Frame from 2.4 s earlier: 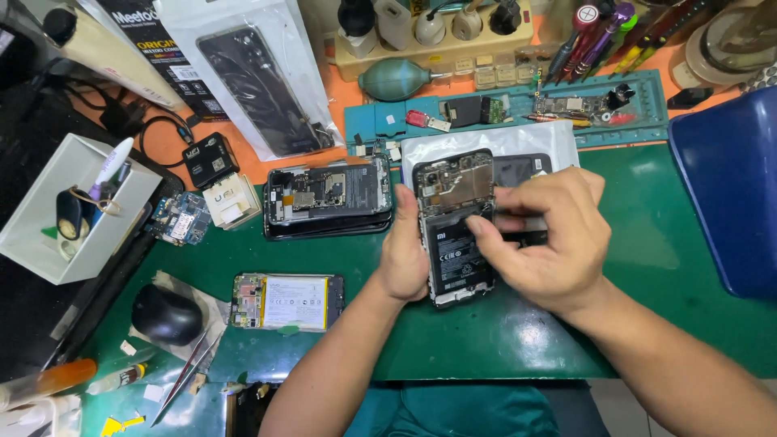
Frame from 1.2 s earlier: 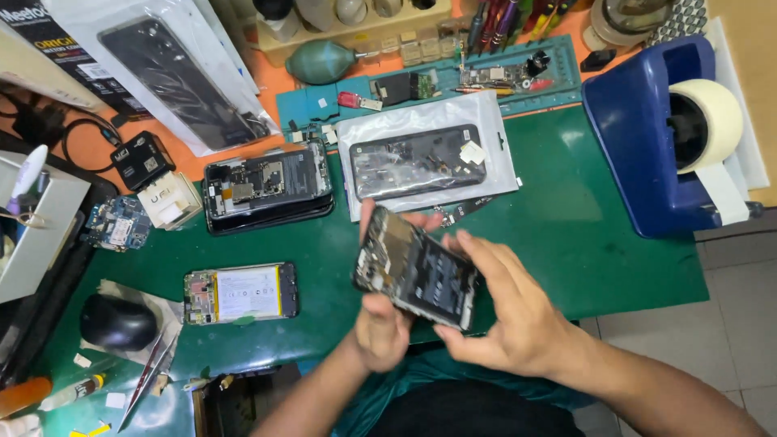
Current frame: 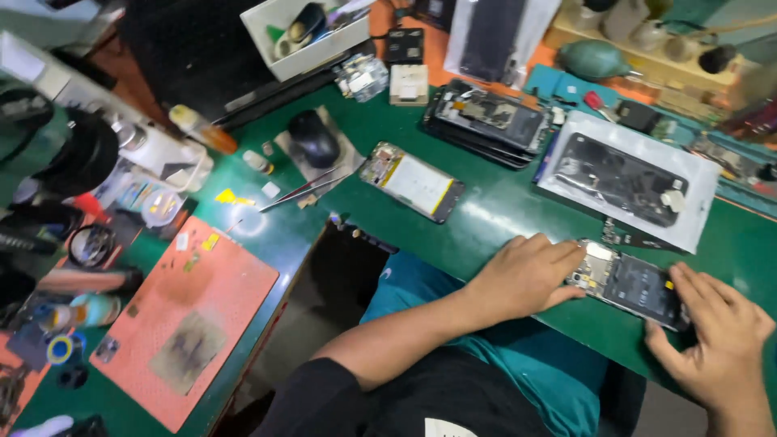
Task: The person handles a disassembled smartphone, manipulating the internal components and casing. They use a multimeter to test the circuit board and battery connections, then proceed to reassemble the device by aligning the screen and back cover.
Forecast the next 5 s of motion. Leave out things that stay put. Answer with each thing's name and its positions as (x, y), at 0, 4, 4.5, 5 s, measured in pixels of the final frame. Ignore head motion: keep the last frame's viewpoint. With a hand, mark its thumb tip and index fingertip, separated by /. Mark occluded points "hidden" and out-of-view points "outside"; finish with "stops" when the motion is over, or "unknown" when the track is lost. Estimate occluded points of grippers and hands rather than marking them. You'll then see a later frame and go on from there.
left hand: (580, 297)/(583, 250) (345, 7)/(346, 8) stops

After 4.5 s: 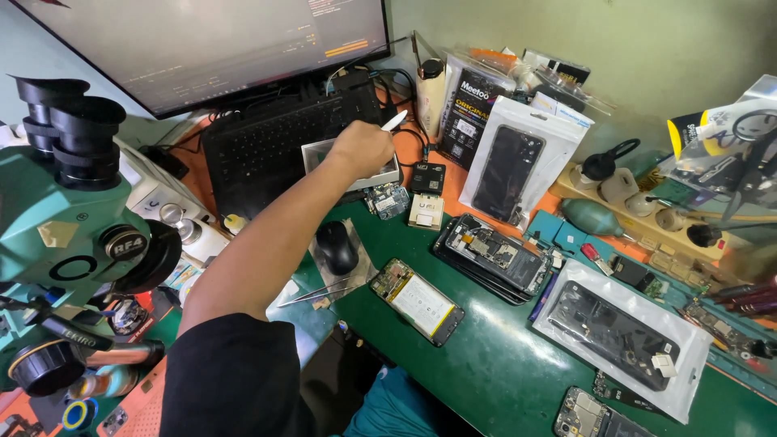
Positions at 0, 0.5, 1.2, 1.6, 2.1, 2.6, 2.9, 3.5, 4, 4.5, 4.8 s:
dark metal tweezers: hidden hidden (381, 172) (459, 287) (532, 393) (521, 376) (531, 380) (543, 415) (548, 428) stops
left hand: (378, 152)/(377, 153) (378, 163)/(372, 163) (383, 166)/(377, 159) (512, 383)/(512, 373) (527, 406)/(543, 400) (524, 398)/(549, 379) (529, 398)/(540, 405) outside/(541, 427) (544, 435)/(546, 430) stops

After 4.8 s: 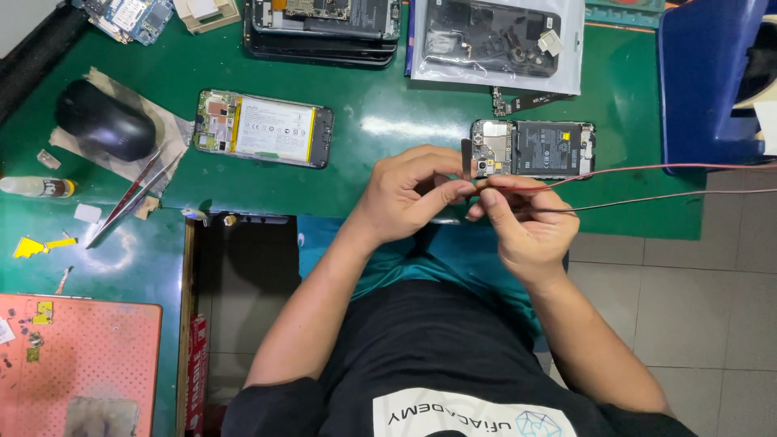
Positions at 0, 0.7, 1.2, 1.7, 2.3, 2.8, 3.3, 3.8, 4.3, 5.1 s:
dark metal tweezers: (466, 172) (484, 227) (489, 234) (497, 274) (572, 270) (593, 198) (618, 121) (588, 110) (580, 110) (576, 110)
red test lead with clip: (601, 172) (603, 222) (619, 233) (609, 253) (676, 234) (661, 217) (644, 159) (629, 150) (621, 152) (620, 152)
black test lead with clip: (613, 203) (616, 219) (633, 229) (608, 244) (662, 85) (623, 64) (613, 88) (601, 91) (604, 103) (603, 104)
left hand: (469, 181)/(470, 172) (491, 241)/(490, 228) (495, 246)/(499, 235) (501, 276)/(511, 267) (511, 169)/(517, 148) (504, 110)/(509, 107) (511, 112)/(521, 103) (509, 118)/(512, 111) stops
right hand: (483, 196)/(494, 179) (514, 248)/(519, 231) (519, 263)/(519, 231) (496, 298)/(496, 259) (539, 284)/(547, 255) (565, 193)/(578, 191) (558, 128)/(577, 119) (541, 114)/(554, 108) (538, 113)/(549, 106) (535, 112)/(545, 106)

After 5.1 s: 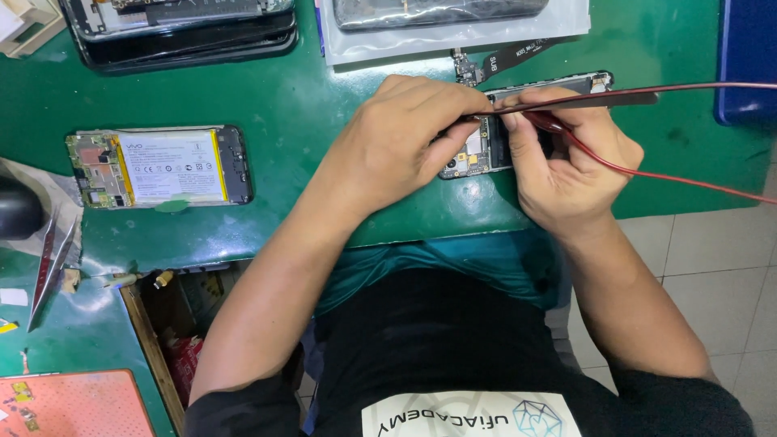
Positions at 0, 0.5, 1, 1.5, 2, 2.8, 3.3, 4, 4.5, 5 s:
dark metal tweezers: (575, 103) (564, 107) (563, 102) (531, 123) (528, 112) (520, 107) (516, 105) (541, 103) (552, 111) (545, 126)
red test lead with clip: (643, 174) (648, 180) (776, 197) outside hidden outside (638, 122) (750, 138) hidden hidden
black test lead with clip: (619, 92) (630, 85) outside hidden hidden hidden hidden outside hidden hidden
left hand: (471, 126)/(484, 111) (473, 125)/(492, 110) (488, 133)/(500, 112) (500, 177)/(512, 145) (494, 149)/(506, 130) unknown
right hand: (512, 109)/(526, 99) (508, 110)/(518, 98) (507, 120)/(523, 114) (504, 152)/(517, 137) (548, 215)/(582, 186) (514, 183)/(484, 177) (526, 179)/(489, 168) (521, 191)/(487, 173) (528, 208)/(492, 194) (533, 211)/(496, 195)

